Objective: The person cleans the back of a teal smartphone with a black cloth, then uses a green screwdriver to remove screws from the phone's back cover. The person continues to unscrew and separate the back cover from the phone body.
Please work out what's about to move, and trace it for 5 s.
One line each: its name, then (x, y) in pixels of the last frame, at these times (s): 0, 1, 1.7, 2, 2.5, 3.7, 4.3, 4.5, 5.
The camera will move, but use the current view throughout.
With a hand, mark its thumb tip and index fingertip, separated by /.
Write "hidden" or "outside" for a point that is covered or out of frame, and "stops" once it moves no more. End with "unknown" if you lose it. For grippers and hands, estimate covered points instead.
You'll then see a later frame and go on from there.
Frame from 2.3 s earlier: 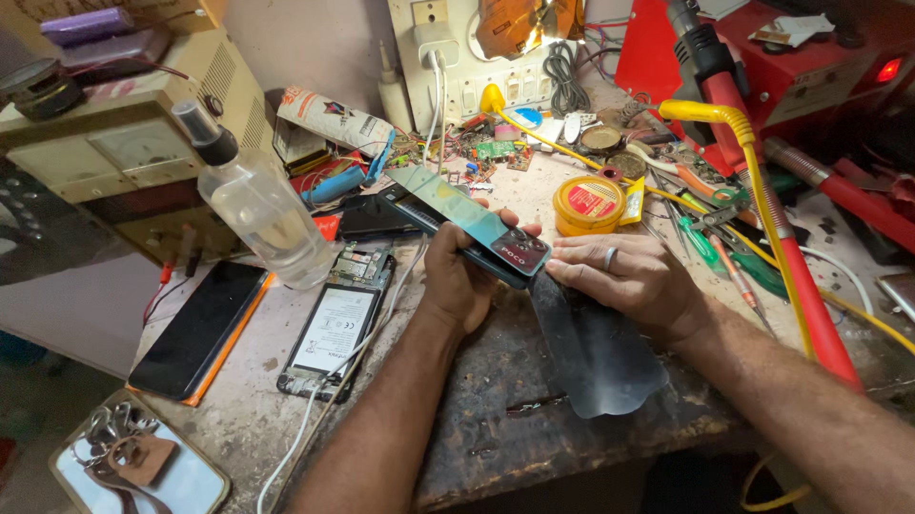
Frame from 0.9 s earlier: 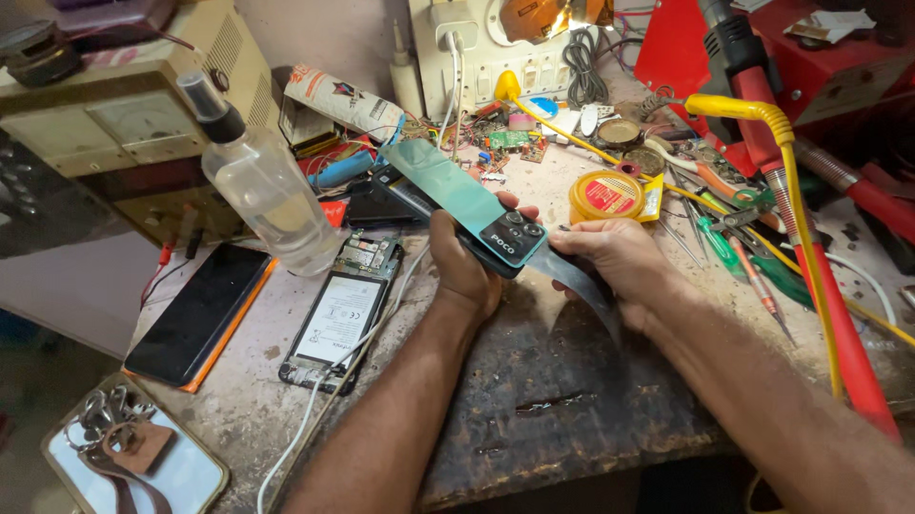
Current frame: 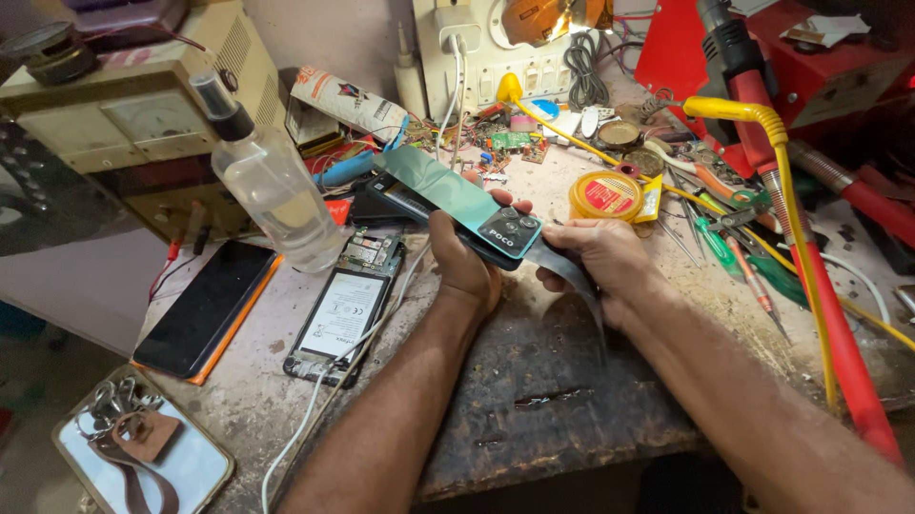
black flexible sheet: (579, 288) (585, 327) (550, 288) (544, 294) (568, 321) (591, 287) (570, 288) (564, 286) (557, 322)
left hand: (447, 200)/(477, 177) (450, 197)/(479, 166) (442, 199)/(464, 178) (444, 203)/(462, 178) (447, 199)/(469, 169) (463, 190)/(503, 180) (452, 194)/(484, 172) (453, 195)/(485, 173) (438, 191)/(474, 167)
right hand: (547, 226)/(544, 243) (558, 250)/(552, 259) (544, 234)/(534, 246) (547, 226)/(537, 234) (550, 238)/(546, 252) (554, 239)/(551, 260) (565, 221)/(551, 230) (567, 218)/(551, 224) (534, 240)/(528, 249)

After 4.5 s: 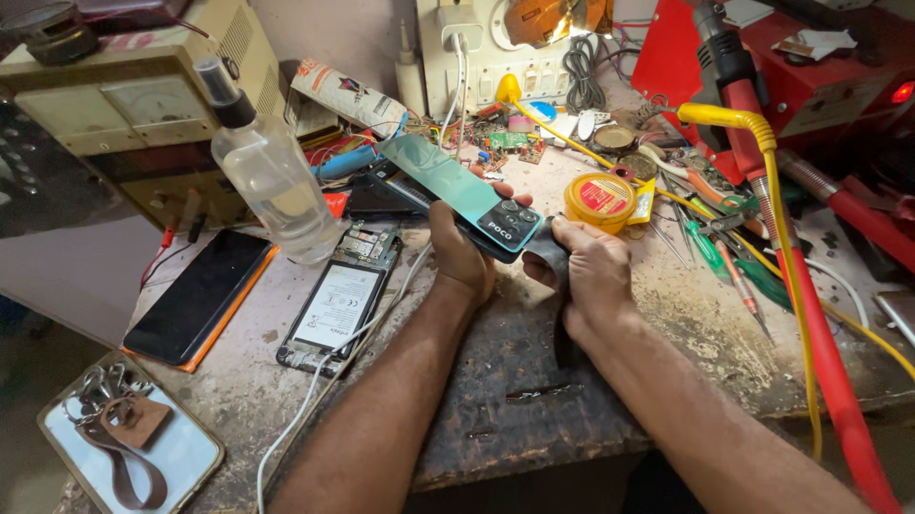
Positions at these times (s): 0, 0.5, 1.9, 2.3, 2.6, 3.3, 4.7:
teal POCO smartphone: (459, 197) (445, 195) (432, 193) (441, 190) (434, 195) (445, 195) (458, 202)
black flexible sheet: (556, 286) (548, 321) (525, 315) (518, 302) (520, 303) (527, 306) (569, 309)
left hand: (449, 193)/(481, 172) (434, 188)/(470, 166) (434, 192)/(451, 164) (452, 203)/(454, 165) (442, 200)/(455, 171) (455, 205)/(480, 182) (447, 200)/(478, 181)
right hand: (561, 219)/(545, 224) (528, 240)/(522, 248) (527, 224)/(523, 218) (541, 220)/(533, 212) (538, 222)/(529, 218) (540, 224)/(535, 223) (545, 224)/(547, 224)

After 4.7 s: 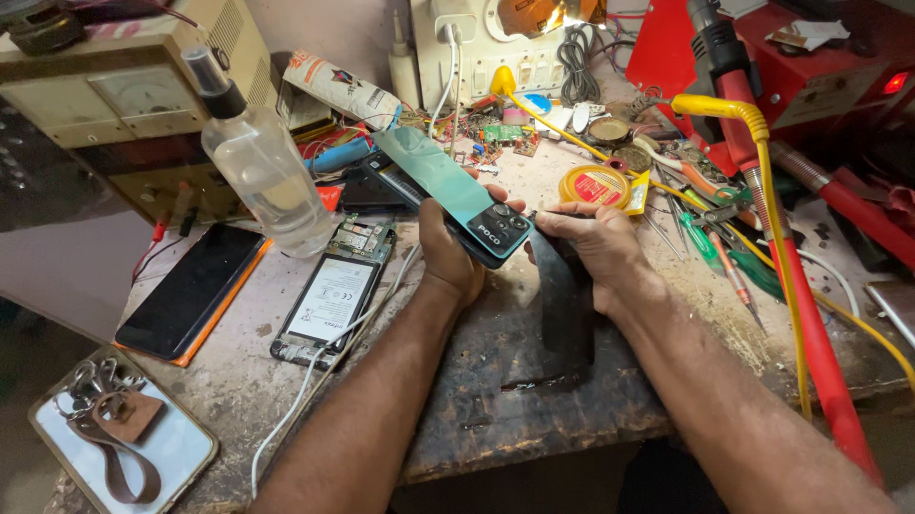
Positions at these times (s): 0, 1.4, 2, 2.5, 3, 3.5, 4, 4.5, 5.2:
teal POCO smartphone: (453, 196) (480, 194) (476, 194) (497, 197) (505, 206) (505, 205) (505, 202) (485, 193) (490, 192)
black flexible sheet: (565, 303) (601, 287) (603, 291) (613, 287) (611, 287) (609, 290) (609, 292) (600, 284) (594, 308)
left hand: (442, 194)/(473, 175) (459, 182)/(511, 177) (458, 186)/(507, 176) (483, 191)/(533, 192) (477, 193)/(527, 200) (481, 194)/(535, 197) (478, 192)/(532, 195) (456, 188)/(509, 189) (492, 198)/(508, 188)
right hand: (540, 218)/(543, 217) (545, 223)/(544, 223) (562, 230)/(556, 240) (557, 236)/(548, 228) (556, 242)/(535, 235) (567, 247)/(548, 235) (566, 244)/(555, 244) (557, 234)/(550, 235) (506, 271)/(509, 206)

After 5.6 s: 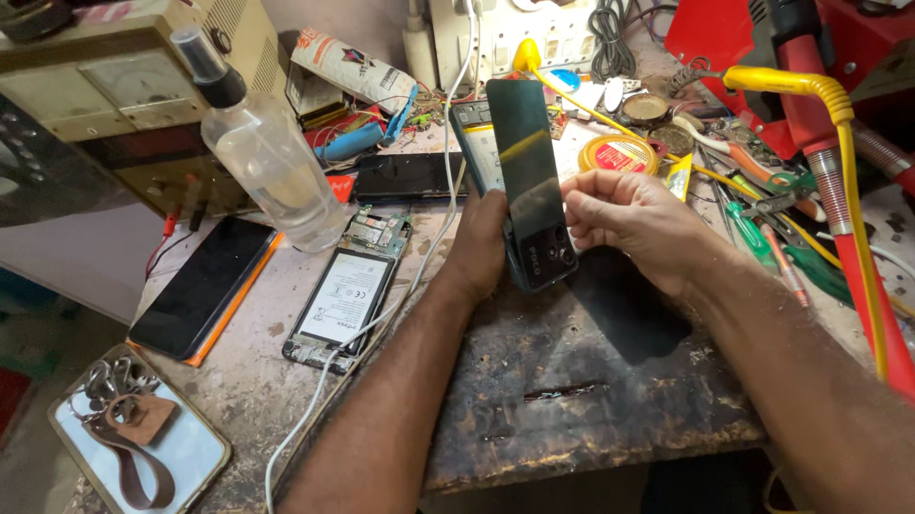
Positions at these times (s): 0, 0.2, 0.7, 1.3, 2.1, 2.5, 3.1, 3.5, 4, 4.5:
teal POCO smartphone: (520, 186) (518, 184) (518, 184) (490, 181) (496, 179) (497, 180) (501, 183) (507, 185) (513, 188) (517, 190)
black flexible sheet: (623, 303) (623, 303) (623, 303) (608, 282) (628, 250) (625, 262) (628, 268) (631, 270) (644, 276) (643, 284)
left hand: (507, 193)/(530, 191) (503, 190)/(537, 197) (497, 180)/(538, 183) (472, 170)/(524, 172) (470, 165)/(530, 169) (472, 165)/(528, 164) (475, 166)/(530, 167) (481, 167)/(537, 171) (486, 170)/(543, 174) (500, 169)/(557, 182)
right hand: (568, 198)/(555, 199) (571, 207)/(558, 205) (564, 203)/(557, 205) (573, 310)/(610, 231) (600, 206)/(583, 192) (594, 221)/(574, 193) (594, 224)/(565, 209) (585, 230)/(566, 212) (588, 248)/(584, 239) (583, 245)/(577, 243)

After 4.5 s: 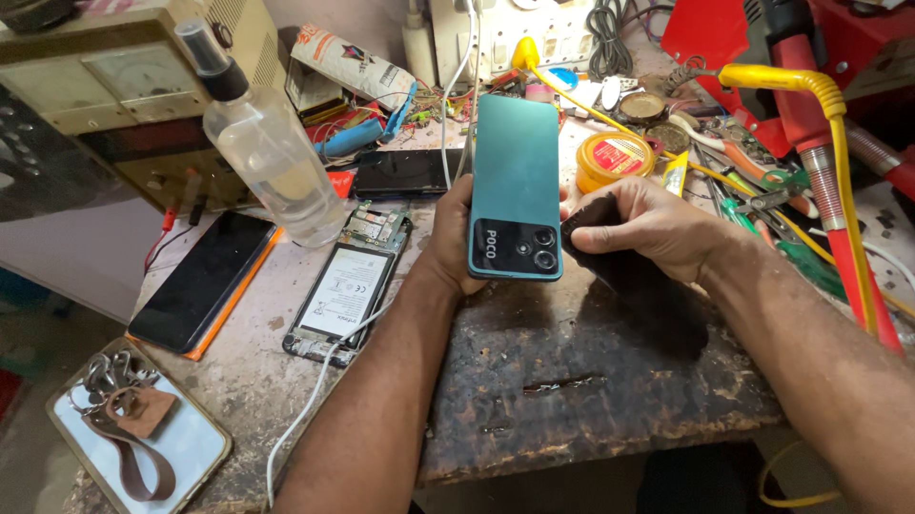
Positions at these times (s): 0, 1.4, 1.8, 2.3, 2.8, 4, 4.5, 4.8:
teal POCO smartphone: (515, 187) (516, 185) (519, 191) (513, 186) (503, 179) (480, 172) (488, 177) (505, 182)
black flexible sheet: (639, 280) (652, 297) (651, 299) (647, 301) (627, 292) (601, 281) (626, 290) (644, 299)
left hand: (498, 166)/(555, 179) (491, 165)/(545, 174) (500, 172)/(550, 187) (491, 171)/(541, 176) (480, 166)/(538, 168) (464, 162)/(503, 158) (476, 161)/(522, 158) (482, 168)/(532, 170)
right hand: (580, 242)/(574, 240) (581, 253)/(595, 250) (579, 257)/(590, 259) (578, 247)/(574, 247) (578, 236)/(571, 232) (570, 208)/(565, 204) (572, 225)/(570, 230) (576, 246)/(564, 243)

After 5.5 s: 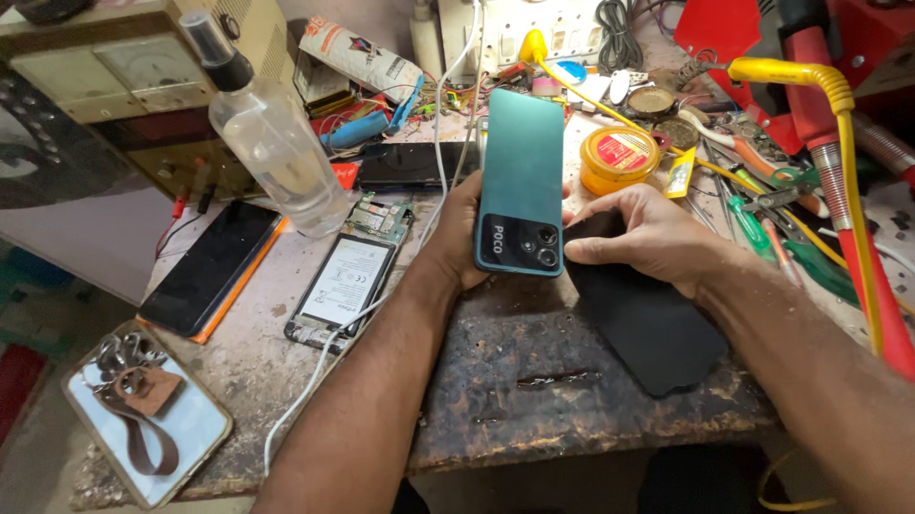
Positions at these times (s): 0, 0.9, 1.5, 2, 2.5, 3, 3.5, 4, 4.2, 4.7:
teal POCO smartphone: (522, 183) (536, 189) (521, 184) (513, 171) (504, 166) (492, 168) (483, 160) (480, 159) (481, 162) (486, 165)
black flexible sheet: (643, 303) (652, 291) (636, 296) (632, 283) (624, 275) (613, 277) (605, 264) (591, 252) (593, 250) (601, 245)
left hand: (505, 167)/(550, 174) (523, 173)/(560, 184) (506, 167)/(550, 173) (495, 158)/(543, 160) (481, 154)/(531, 156) (482, 155)/(525, 151) (470, 149)/(506, 139) (466, 158)/(482, 142) (465, 160)/(487, 153) (474, 161)/(501, 150)
right hand: (570, 253)/(560, 241) (584, 267)/(578, 259) (577, 257)/(570, 256) (581, 239)/(582, 241) (580, 223)/(574, 215) (574, 213)/(573, 213) (579, 201)/(587, 195) (580, 192)/(592, 163) (585, 194)/(598, 156) (590, 186)/(599, 173)

